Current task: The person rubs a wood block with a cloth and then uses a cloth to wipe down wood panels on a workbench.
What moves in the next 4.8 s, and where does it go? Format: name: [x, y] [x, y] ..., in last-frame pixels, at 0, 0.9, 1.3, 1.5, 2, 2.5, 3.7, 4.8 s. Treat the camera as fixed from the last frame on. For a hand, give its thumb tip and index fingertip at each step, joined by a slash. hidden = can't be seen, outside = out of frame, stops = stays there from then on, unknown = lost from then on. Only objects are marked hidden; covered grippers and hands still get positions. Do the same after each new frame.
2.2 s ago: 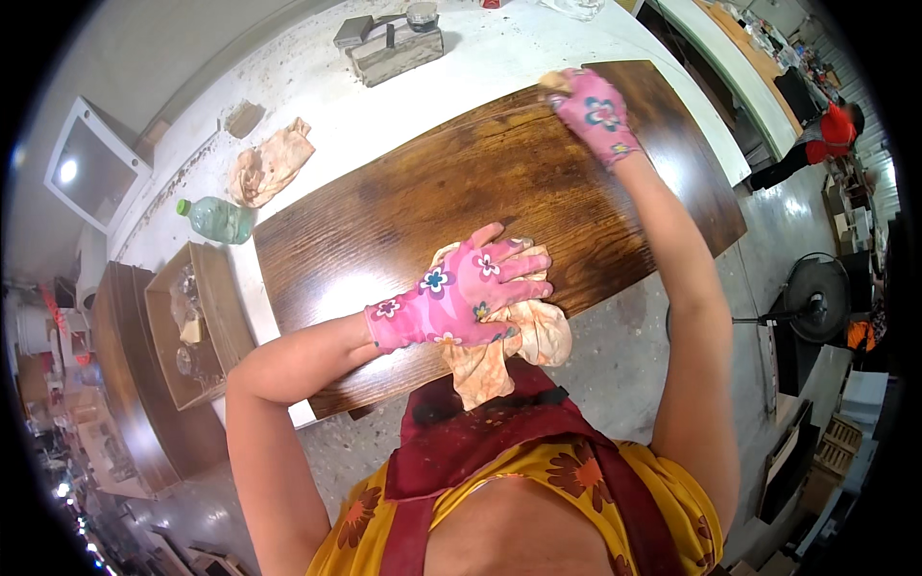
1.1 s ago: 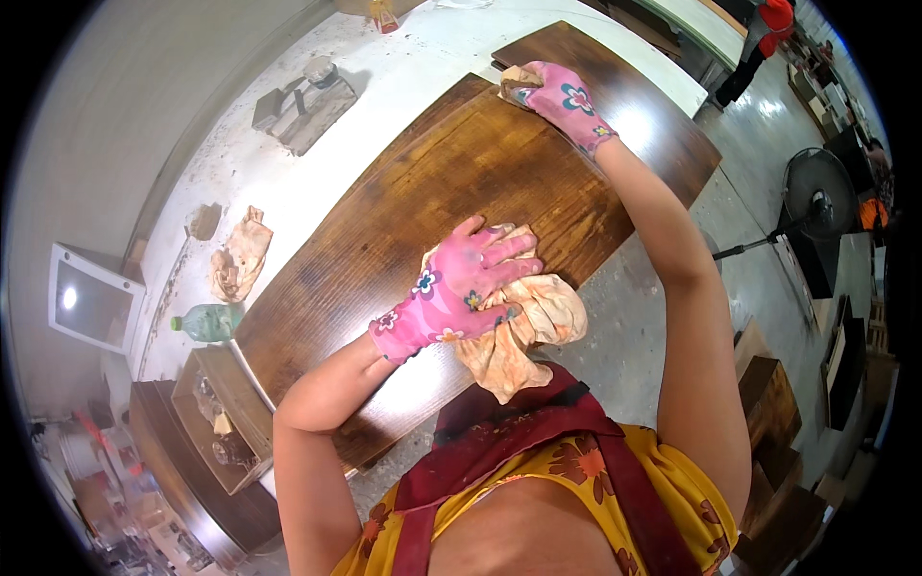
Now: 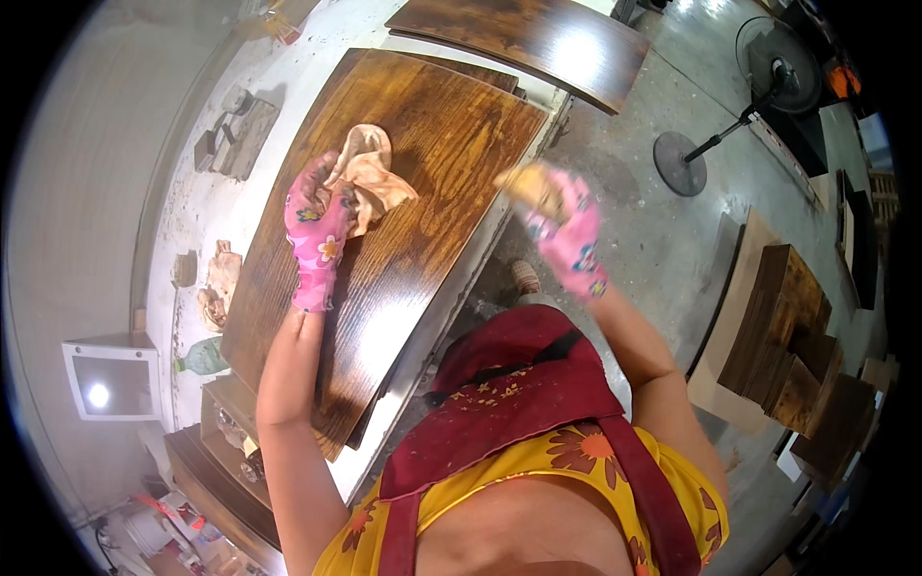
stained beige cloth: [369, 176] [352, 207] [313, 274] [310, 276] [315, 270] [322, 263] [541, 154] [408, 445]
small tan sanding block: [529, 187] [420, 363] [401, 395] [374, 434] [339, 470] [400, 391] [360, 118] [389, 82]
glossy brown wood panel: [386, 223] [368, 263] [368, 263] [368, 263] [368, 263] [368, 263] [368, 221] [375, 268]
left hand: [343, 191]/[333, 159] [344, 225]/[336, 201] [312, 282]/[304, 274] [310, 284]/[302, 278] [312, 277]/[306, 269] [320, 272]/[309, 260] [530, 151]/[550, 132] [396, 461]/[409, 454]
right hand: [526, 210]/[541, 168] [435, 378]/[422, 338] [409, 413]/[398, 376] [393, 446]/[368, 425] [353, 461]/[331, 461] [413, 408]/[394, 397] [382, 110]/[355, 103] [374, 73]/[368, 68]

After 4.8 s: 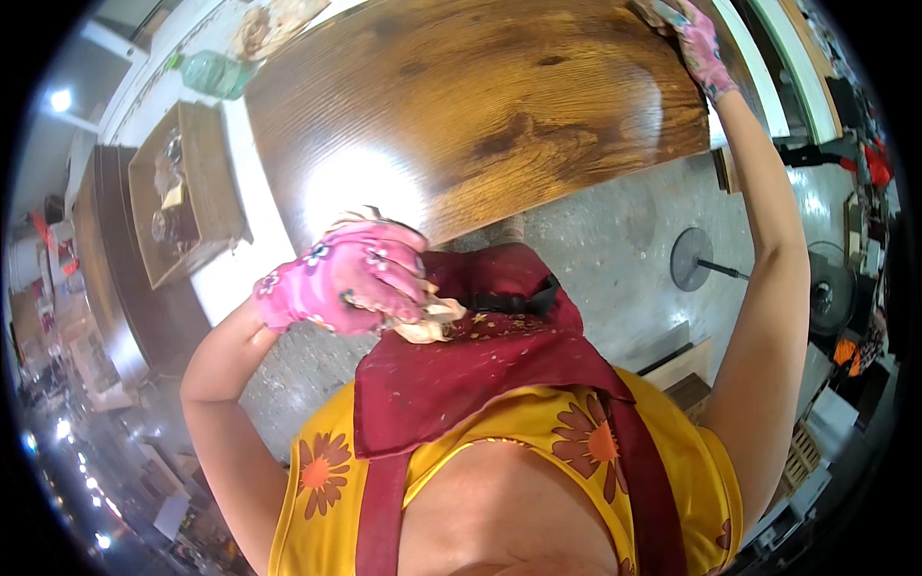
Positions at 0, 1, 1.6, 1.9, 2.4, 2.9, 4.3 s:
stained beige cloth: [415, 302] [489, 186] [229, 247] [339, 195] [299, 23] [277, 69] [439, 35]
small tan sanding block: [653, 13] outside outside outside outside outside outside
glossy brown wood panel: [490, 108] [450, 81] [453, 96] [446, 111] [442, 112] [441, 121] [491, 131]
left hand: [383, 313]/[412, 314] [521, 200]/[491, 166] [204, 244]/[196, 231] [322, 220]/[293, 181] [287, 40]/[281, 28] [268, 97]/[254, 71] [425, 57]/[411, 7]

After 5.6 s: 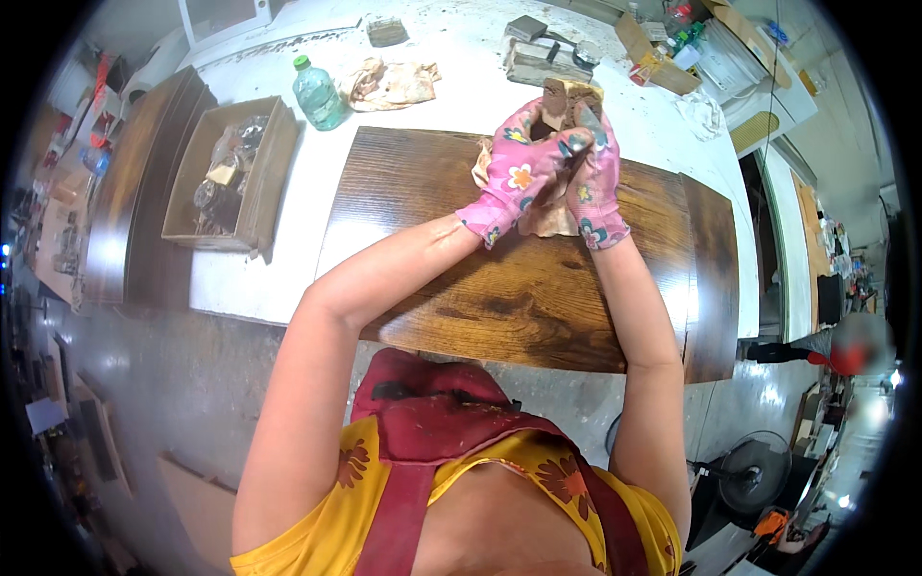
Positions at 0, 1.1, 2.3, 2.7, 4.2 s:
stained beige cloth: [545, 202] [698, 227] [506, 155] [649, 196] [679, 243]
small tan sanding block: [571, 104] [495, 91] [449, 54] [438, 52] [641, 177]
left hand: [587, 133]/[563, 103] [498, 95]/[482, 96] [458, 64]/[448, 62] [434, 67]/[437, 51] [642, 177]/[626, 171]
right hand: [593, 118]/[585, 94] [702, 204]/[712, 189] [482, 157]/[484, 153] [646, 197]/[649, 193] [680, 258]/[688, 238]

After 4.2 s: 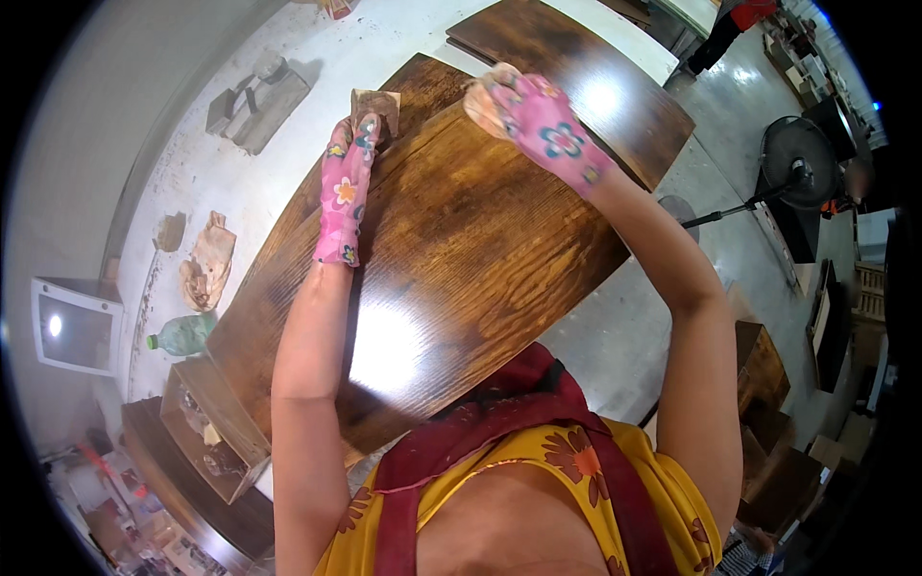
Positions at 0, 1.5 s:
stained beige cloth: [490, 101] [545, 119]
small tan sanding block: [376, 114] [417, 117]
left hand: [368, 121]/[366, 123] [409, 130]/[380, 115]
right hand: [507, 111]/[492, 85] [512, 73]/[506, 66]

